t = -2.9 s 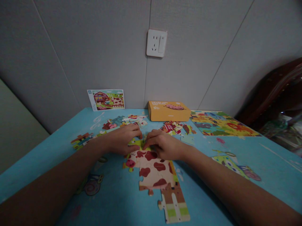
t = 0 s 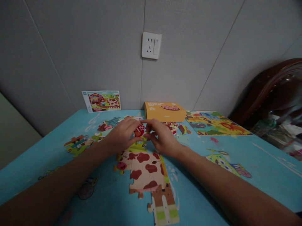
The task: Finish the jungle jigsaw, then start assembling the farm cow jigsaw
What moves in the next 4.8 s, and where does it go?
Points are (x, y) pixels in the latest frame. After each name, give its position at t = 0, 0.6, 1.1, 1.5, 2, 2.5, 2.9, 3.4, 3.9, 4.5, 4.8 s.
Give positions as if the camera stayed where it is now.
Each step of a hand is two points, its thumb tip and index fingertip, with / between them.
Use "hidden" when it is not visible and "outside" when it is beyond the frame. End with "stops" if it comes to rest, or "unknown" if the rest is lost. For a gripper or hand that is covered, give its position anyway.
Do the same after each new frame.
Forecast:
brown and green jigsaw piece: (184, 129) (184, 129) (184, 129) (175, 124) (165, 118) (144, 137) (140, 135) (137, 154) (121, 176) (122, 182) (122, 182)
left hand: (143, 138)/(144, 124) (123, 129)/(130, 129) (137, 134)/(139, 129) (137, 137)/(140, 131) (140, 139)/(142, 127) (136, 132)/(138, 134) (137, 133)/(140, 127) (140, 144)/(138, 146) (130, 168)/(124, 164) (133, 163)/(120, 164) (132, 156)/(118, 154)
right hand: (148, 135)/(141, 123) (161, 126)/(164, 124) (153, 130)/(156, 122) (178, 130)/(179, 128) (164, 120)/(165, 121) (144, 136)/(145, 141) (141, 135)/(143, 133) (141, 153)/(150, 161) (138, 154)/(148, 167) (140, 163)/(149, 164) (138, 163)/(141, 165)

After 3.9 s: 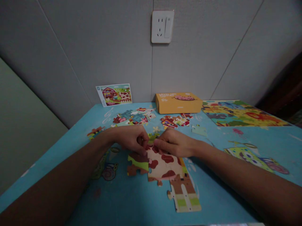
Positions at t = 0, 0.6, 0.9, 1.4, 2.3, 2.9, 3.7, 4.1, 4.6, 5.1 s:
brown and green jigsaw piece: (139, 163) (140, 169) (140, 169) (139, 169) (137, 170) (137, 170) (138, 170) (139, 165) (161, 188) (159, 193)
left hand: (146, 156)/(141, 152) (148, 152)/(137, 153) (147, 146)/(134, 144) (149, 146)/(134, 145) (147, 145)/(135, 145) (146, 145)/(135, 145) (139, 143)/(134, 144) (140, 144)/(136, 147) (149, 146)/(135, 145) (146, 145)/(134, 144)
right hand: (154, 143)/(164, 157) (155, 153)/(165, 154) (154, 153)/(157, 154) (149, 167)/(144, 171) (147, 173)/(145, 169) (147, 172)/(146, 167) (147, 181)/(147, 162) (140, 163)/(140, 157) (146, 188)/(145, 187) (144, 179)/(144, 178)

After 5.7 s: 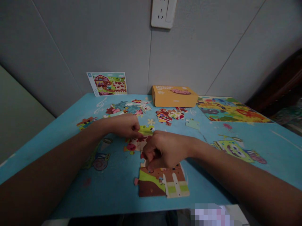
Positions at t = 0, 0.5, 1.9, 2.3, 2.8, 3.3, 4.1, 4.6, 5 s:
right hand: (150, 170)/(158, 164) (150, 174)/(161, 161) (160, 176)/(166, 169) (166, 179)/(169, 169) (164, 181)/(168, 171) (164, 181)/(167, 173) (168, 181)/(171, 170) (164, 179)/(170, 168) (162, 179)/(170, 166)

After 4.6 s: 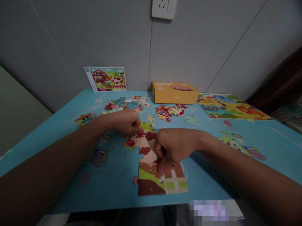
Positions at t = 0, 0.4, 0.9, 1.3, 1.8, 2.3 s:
right hand: (163, 175)/(169, 164) (161, 175)/(169, 162) (160, 203)/(135, 172) (156, 201)/(140, 171) (162, 160)/(168, 150) (157, 172)/(165, 159)

